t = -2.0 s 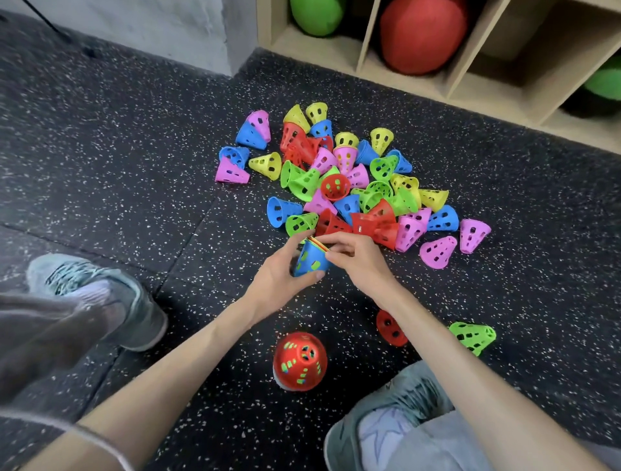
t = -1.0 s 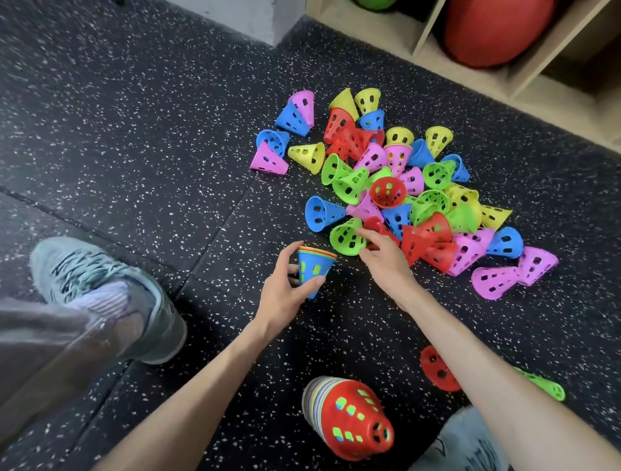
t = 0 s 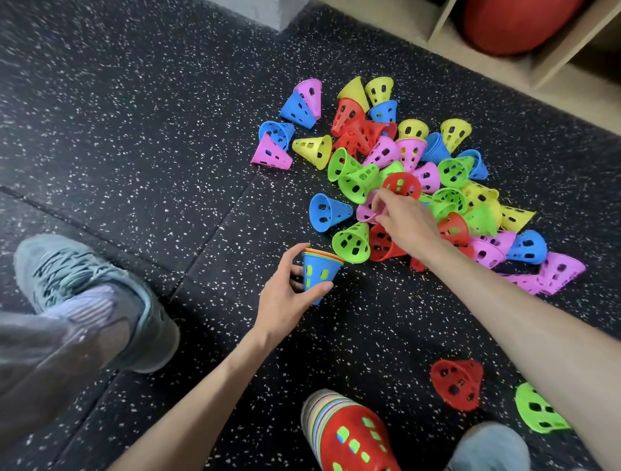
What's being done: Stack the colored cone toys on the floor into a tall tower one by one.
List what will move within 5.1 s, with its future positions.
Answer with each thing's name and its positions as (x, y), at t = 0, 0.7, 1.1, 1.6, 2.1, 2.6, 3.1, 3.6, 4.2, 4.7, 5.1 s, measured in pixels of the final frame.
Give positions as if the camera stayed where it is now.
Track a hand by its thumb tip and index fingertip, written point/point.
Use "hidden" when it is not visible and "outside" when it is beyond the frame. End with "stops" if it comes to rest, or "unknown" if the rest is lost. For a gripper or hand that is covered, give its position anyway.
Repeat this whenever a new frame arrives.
small cone stack with blue outer cone: (319, 271) (328, 286) (348, 289) (389, 353) (400, 414) (376, 431) (370, 464) outside stops
pink cone: (370, 210) (360, 229) (368, 248) hidden hidden hidden hidden hidden hidden hidden hidden
left hand: (331, 283)/(310, 243) (335, 308)/(319, 254) (370, 328)/(343, 227) (401, 401)/(372, 292) outside/(400, 388) outside/(419, 432) outside/(412, 468) (449, 368)/(441, 334) (405, 320)/(409, 303) (488, 393)/(490, 374) (481, 404)/(489, 397)
right hand: (376, 217)/(373, 211) (377, 226)/(383, 224) (392, 292)/(400, 297) outside/(467, 339) outside/(438, 421) outside/(397, 447) outside/(410, 457) (476, 424)/(462, 397) (492, 378)/(484, 369) (601, 467)/(583, 447) outside

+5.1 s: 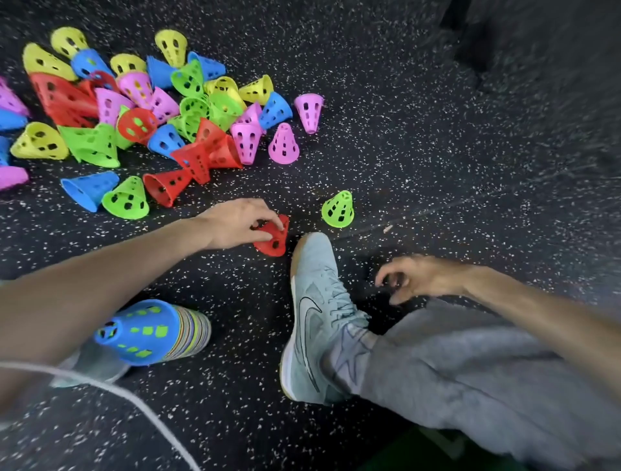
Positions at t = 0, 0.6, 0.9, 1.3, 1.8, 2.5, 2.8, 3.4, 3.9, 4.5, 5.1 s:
red cone: (273, 236) (276, 240) (279, 245) (272, 236) (272, 195) (262, 115) (268, 160) (365, 259) (424, 287) (411, 285) (392, 218)
green cone: (338, 210) (338, 210) (338, 210) (333, 219) (321, 223) (313, 148) (320, 156) hidden hidden hidden hidden
yellow cone: (406, 379) (406, 379) (406, 379) (406, 379) (406, 379) (406, 379) (406, 379) (406, 379) (416, 366) (410, 351) (380, 244)
left hand: (272, 238)/(282, 230) (294, 231)/(299, 214) (288, 245)/(288, 240) (278, 241)/(283, 215) (280, 201)/(272, 168) (306, 160)/(231, 32) (307, 205)/(247, 94) (369, 283)/(364, 218) (407, 368)/(420, 332) (394, 357)/(390, 335) (360, 260)/(353, 250)
right hand: (392, 304)/(376, 287) (383, 223)/(372, 212) (343, 218)/(332, 187) (334, 209)/(331, 198) (321, 221)/(322, 207) (328, 142)/(312, 111) (320, 145)/(298, 127) (385, 248)/(366, 217) (437, 282)/(422, 257) (428, 281)/(408, 261) (396, 217)/(379, 195)

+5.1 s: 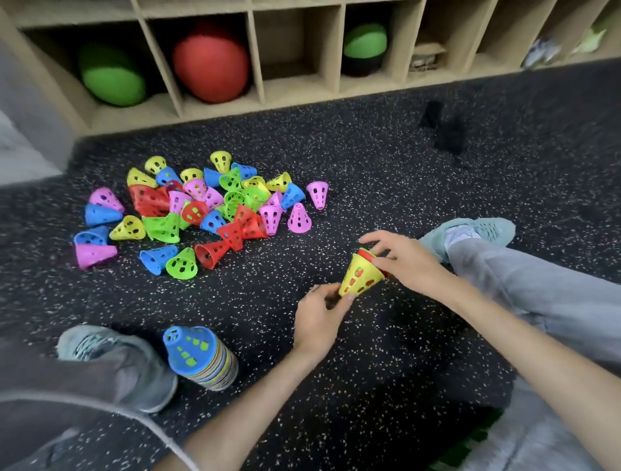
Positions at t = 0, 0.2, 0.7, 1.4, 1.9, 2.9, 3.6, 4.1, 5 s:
yellow cone: (360, 276) (346, 251) (271, 203) (252, 240) (252, 249) (247, 248) (253, 247) (255, 248) (255, 255)
blue cone: (292, 195) (292, 195) (292, 195) (292, 195) (290, 194) (252, 229) (262, 243) hidden hidden
pink cone: (299, 218) (299, 218) (299, 218) (299, 218) (299, 218) (299, 218) (299, 218) (295, 219) (287, 240)
left hand: (351, 293)/(347, 287) (334, 269)/(332, 266) (281, 205)/(266, 163) (258, 243)/(253, 224) (255, 254)/(252, 236) (253, 254)/(239, 236) (259, 258)/(253, 234) (260, 257)/(253, 233) (260, 264)/(254, 240)
right hand: (373, 258)/(358, 242) (354, 232)/(341, 219) (281, 186)/(266, 162) (298, 184)/(289, 181) (292, 194)/(287, 188) (252, 224)/(246, 219) (260, 232)/(253, 230) (294, 218)/(288, 201) (289, 229)/(284, 229)

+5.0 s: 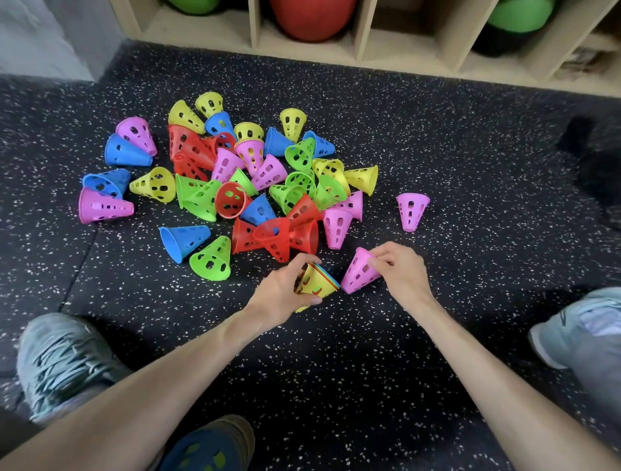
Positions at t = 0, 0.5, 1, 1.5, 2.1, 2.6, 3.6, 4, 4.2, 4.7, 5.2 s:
yellow cone: (315, 284) (314, 288) (312, 287) (293, 265) (177, 363) (131, 421) outside stops
pink cone: (360, 270) (363, 279) (363, 279) (363, 279) (363, 279) (363, 279) (363, 279) (363, 279) (363, 279) (356, 281) (338, 309)
pink cone: (336, 227) (336, 227) (337, 237) (309, 244) (248, 316) hidden hidden hidden hidden hidden hidden
green cone: (212, 259) (212, 259) (212, 259) (212, 259) (212, 259) (212, 259) (212, 259) (212, 259) (212, 259) (221, 257) (210, 279)
left hand: (319, 299)/(321, 263) (320, 304)/(314, 264) (317, 301)/(309, 266) (296, 293)/(287, 236) (169, 458)/(151, 344) outside (194, 404)/(203, 355) (214, 303)/(214, 255) (220, 292)/(217, 247) (226, 270)/(209, 254) (229, 295)/(194, 277)
right hand: (372, 260)/(366, 258) (348, 240)/(343, 223) (347, 238)/(343, 234) (319, 265)/(311, 274) (223, 428)/(224, 293) outside/(169, 413) (257, 420)/(243, 390) (307, 329)/(293, 323) (330, 301)/(315, 294) (360, 286)/(349, 270) (355, 315)/(363, 284)

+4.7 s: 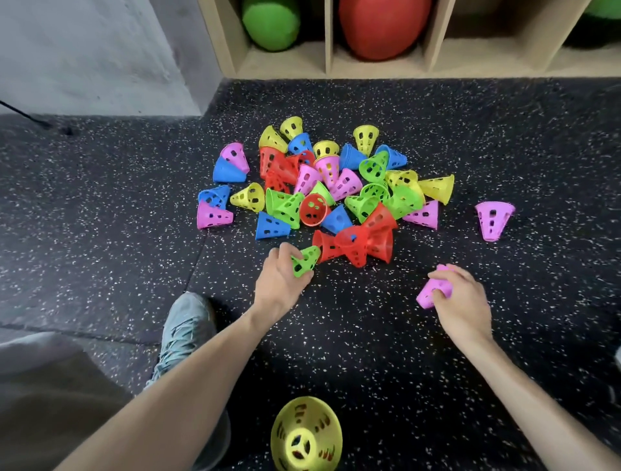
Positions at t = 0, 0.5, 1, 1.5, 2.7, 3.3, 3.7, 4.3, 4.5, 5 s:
pink cone: (434, 288) (416, 316) (402, 340) (378, 304) (381, 289) (387, 278) (413, 285) hidden hidden hidden
green cone: (305, 260) (295, 278) (319, 290) (338, 282) (363, 297) (362, 281) (388, 288) (372, 267) (355, 281) (347, 286)
red cone: (353, 245) (353, 245) (353, 245) (353, 245) (353, 245) (353, 245) (350, 246) (332, 298) (327, 302) (331, 292)
left hand: (311, 272)/(297, 256) (315, 293)/(284, 276) (334, 306)/(294, 269) (357, 300)/(321, 261) (375, 314)/(360, 288) (346, 265)/(338, 250) (347, 258)/(345, 248) (333, 280)/(334, 280) (321, 286)/(331, 289) (324, 273)/(335, 267)
right hand: (440, 293)/(427, 277) (435, 321)/(443, 291) (420, 338)/(423, 315) (390, 307)/(388, 292) (386, 302)/(380, 301) (378, 287)/(370, 284) (404, 290)/(395, 288) (393, 273)/(382, 270) (369, 293)/(356, 293) (332, 316)/(326, 299)

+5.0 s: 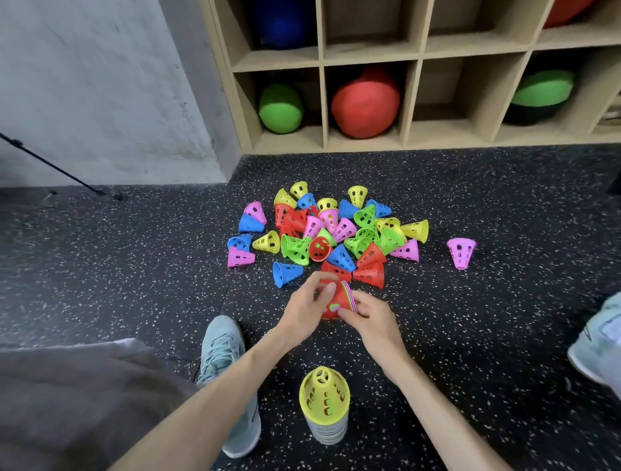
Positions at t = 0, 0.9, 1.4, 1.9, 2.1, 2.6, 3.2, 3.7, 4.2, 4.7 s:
red cone: (336, 300) (349, 315) (349, 312) (346, 283) (337, 286) (333, 299) hidden hidden hidden hidden
blue cone: (286, 274) (289, 270) (300, 292) (299, 312) (312, 320) (325, 314) (323, 318) (318, 319) stops
left hand: (330, 283)/(338, 279) (301, 285)/(296, 275) (291, 291)/(298, 286) (291, 302)/(298, 296) (301, 308)/(308, 304) (319, 301)/(324, 293) (332, 321)/(328, 291) (326, 332)/(319, 300) (324, 325)/(309, 297) (325, 324)/(307, 298)
right hand: (338, 309)/(333, 296) (356, 321)/(353, 320) (357, 317)/(354, 317) (356, 292)/(356, 279) (345, 297)/(344, 289) (335, 313)/(326, 304) (336, 328)/(327, 320) (351, 288)/(337, 280) (346, 258)/(328, 249) (353, 251)/(345, 249)

